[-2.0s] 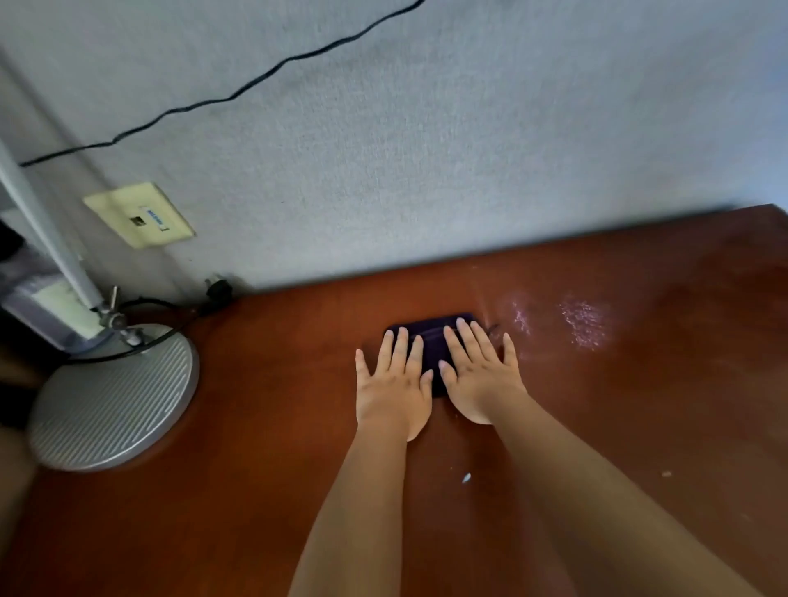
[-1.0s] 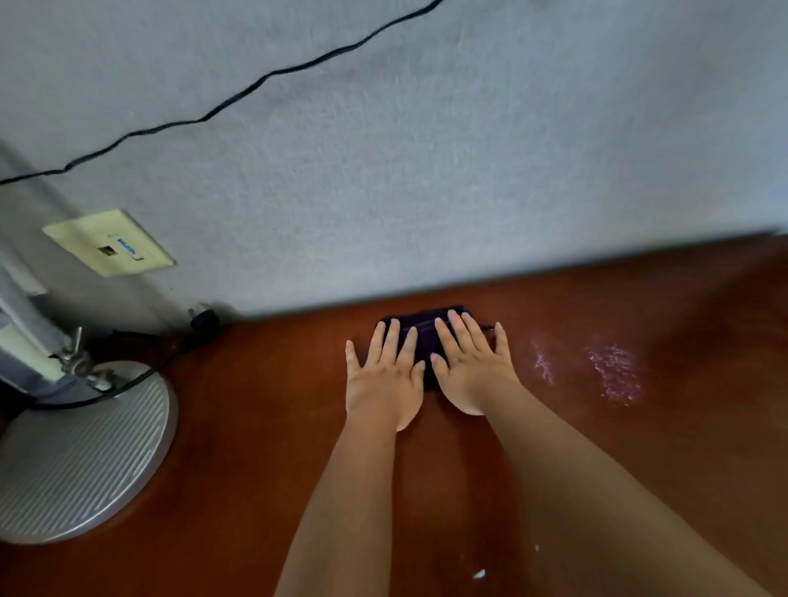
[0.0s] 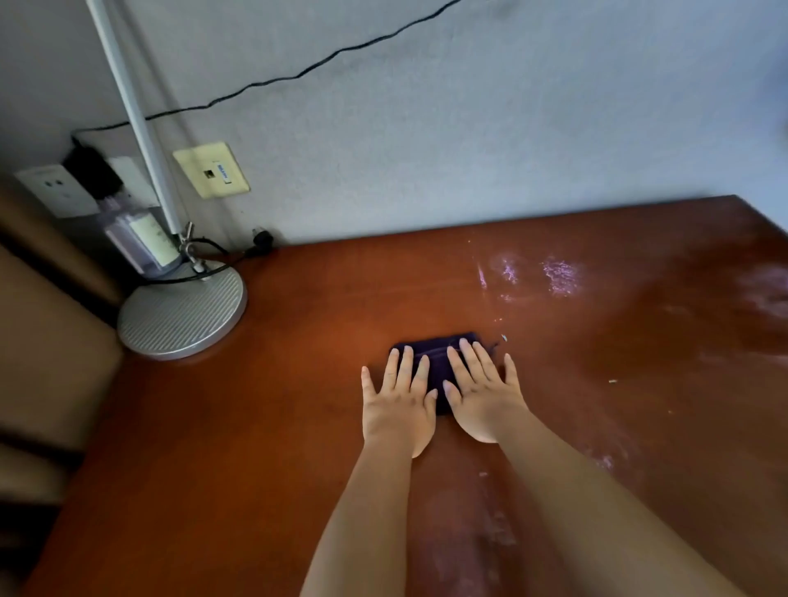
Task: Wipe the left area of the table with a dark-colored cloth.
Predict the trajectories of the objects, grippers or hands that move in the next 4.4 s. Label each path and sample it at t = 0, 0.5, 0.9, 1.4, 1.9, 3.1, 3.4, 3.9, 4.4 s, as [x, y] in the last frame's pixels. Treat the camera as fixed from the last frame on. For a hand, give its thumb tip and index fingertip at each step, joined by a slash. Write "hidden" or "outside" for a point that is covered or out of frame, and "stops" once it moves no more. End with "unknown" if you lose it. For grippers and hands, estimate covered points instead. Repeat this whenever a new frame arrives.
dark purple cloth: [438, 372] [439, 354] [431, 297] [435, 333] [435, 338] [445, 411] [443, 399] [428, 343] [440, 407]
left hand: [431, 385]/[422, 350] [434, 362]/[425, 330] [425, 303]/[418, 279] [429, 342]/[420, 313] [429, 347]/[421, 316] [436, 426]/[426, 386] [436, 413]/[427, 373] [422, 353]/[412, 323] [434, 426]/[421, 386]
right hand: [447, 378]/[453, 342] [447, 356]/[451, 324] [438, 298]/[441, 273] [444, 336]/[449, 307] [443, 341]/[447, 310] [455, 420]/[461, 378] [452, 406]/[456, 367] [436, 346]/[436, 315] [450, 416]/[451, 375]

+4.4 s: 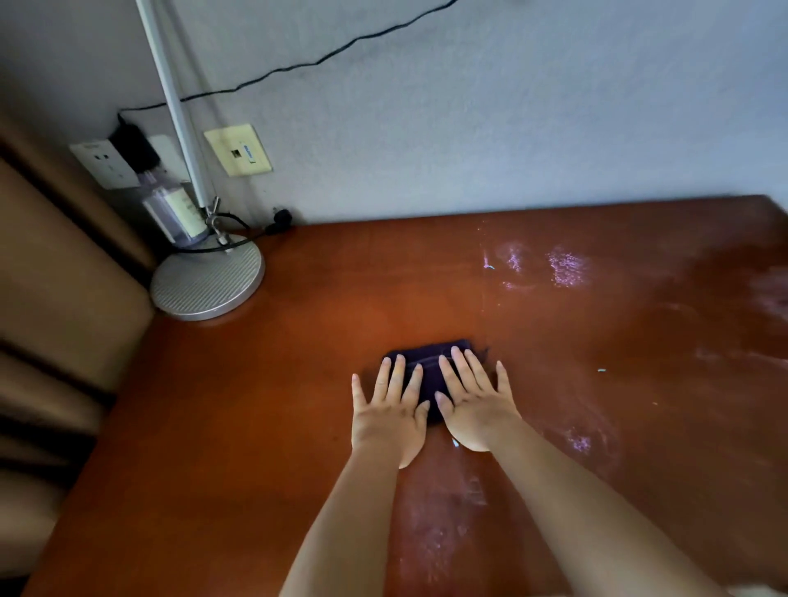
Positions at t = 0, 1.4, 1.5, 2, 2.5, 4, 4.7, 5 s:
dark purple cloth: [431, 380] [427, 392] [428, 405] [427, 439] [422, 375] [423, 449] [425, 455] [426, 494]
left hand: [423, 396]/[415, 360] [418, 407]/[411, 370] [419, 423]/[411, 383] [417, 456]/[412, 411] [414, 388]/[409, 353] [393, 486]/[401, 445] [386, 478]/[389, 464] [393, 519]/[393, 491]
right hand: [439, 388]/[444, 352] [436, 402]/[440, 365] [436, 417]/[442, 378] [434, 452]/[442, 408] [429, 384]/[433, 350] [462, 482]/[448, 453] [480, 480]/[474, 478] [477, 519]/[477, 521]

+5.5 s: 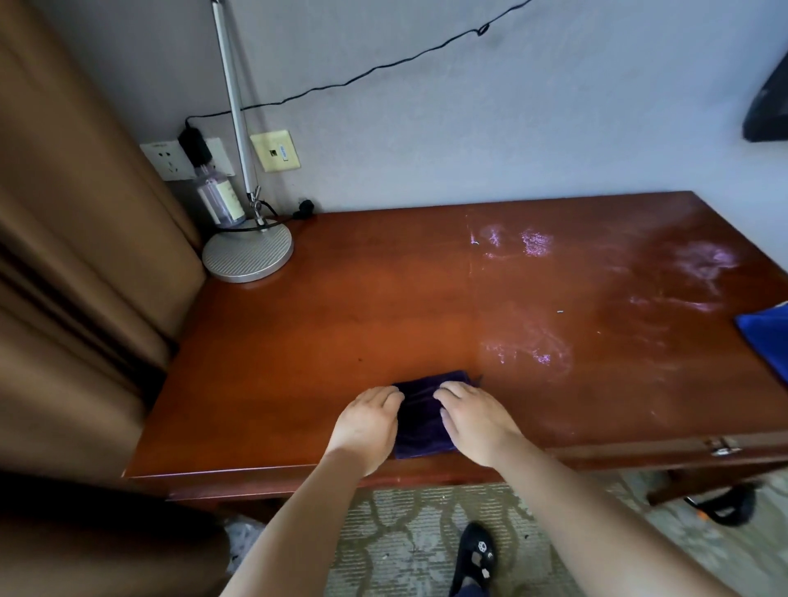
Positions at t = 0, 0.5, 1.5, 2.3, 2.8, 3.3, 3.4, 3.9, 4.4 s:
dark purple cloth: [426, 415] [429, 395] [455, 398] [472, 351] [498, 390] [505, 337] [505, 332] [520, 365] [544, 409]
left hand: [392, 406]/[401, 385] [421, 391]/[412, 357] [450, 396]/[440, 360] [467, 346]/[454, 317] [495, 384]/[480, 350] [505, 330]/[489, 305] [506, 327]/[489, 303] [510, 364]/[496, 333] [543, 408]/[524, 371]
right hand: [442, 402]/[432, 389] [436, 390]/[439, 381] [463, 395]/[463, 383] [481, 346]/[486, 337] [508, 385]/[510, 372] [513, 331]/[511, 328] [514, 327]/[510, 324] [536, 367]/[521, 334] [554, 406]/[549, 402]

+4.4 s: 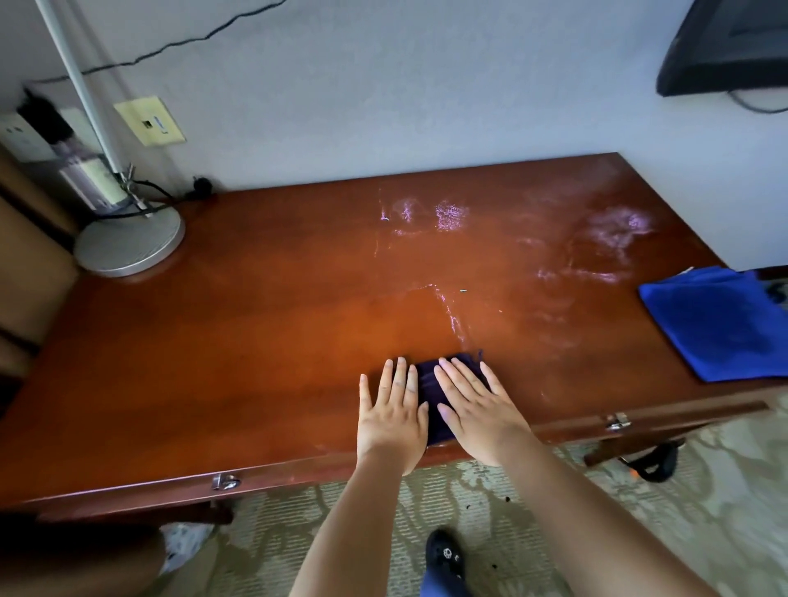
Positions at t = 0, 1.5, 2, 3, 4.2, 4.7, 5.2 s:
dark purple cloth: [432, 399] [449, 355] [435, 285] [423, 325] [419, 314] [407, 287] [398, 258]
left hand: [424, 399]/[410, 360] [440, 351]/[429, 316] [426, 284]/[415, 256] [416, 323]/[404, 292] [415, 321]/[406, 316] [403, 282]/[389, 261] [394, 256]/[387, 231]

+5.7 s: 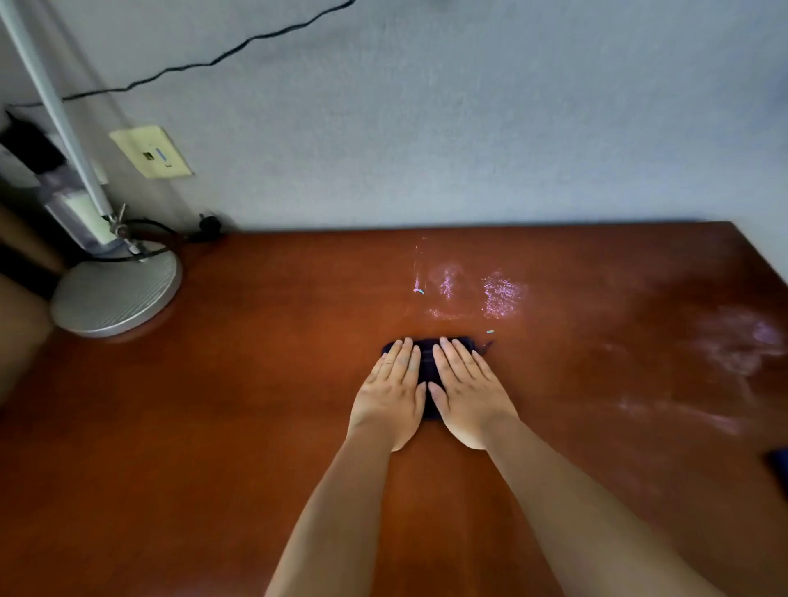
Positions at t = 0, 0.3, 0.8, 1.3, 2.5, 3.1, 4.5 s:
dark purple cloth: [428, 375] [461, 458] [474, 428] [465, 341] [452, 328] [445, 369] [428, 342]
left hand: [426, 376]/[415, 339] [459, 458]/[442, 410] [471, 439]/[459, 382] [462, 342]/[447, 317] [451, 325]/[442, 294] [441, 376]/[432, 334] [425, 344]/[415, 312]

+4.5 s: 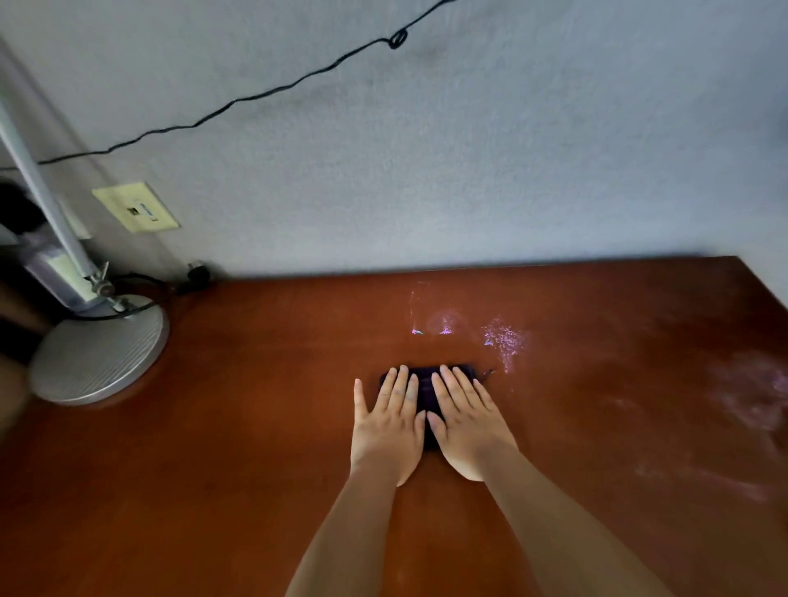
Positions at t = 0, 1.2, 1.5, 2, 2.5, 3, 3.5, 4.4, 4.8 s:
dark purple cloth: [427, 404] [415, 393] [418, 402] [421, 379] [424, 351] [427, 343] [430, 303] [425, 289] [429, 289]
left hand: [424, 408]/[413, 369] [411, 400]/[402, 363] [387, 369]/[387, 338] [376, 364]/[394, 332] [401, 315]/[396, 292] [401, 356]/[412, 337] [395, 289]/[402, 262] [408, 300]/[413, 284] [415, 284]/[412, 263]

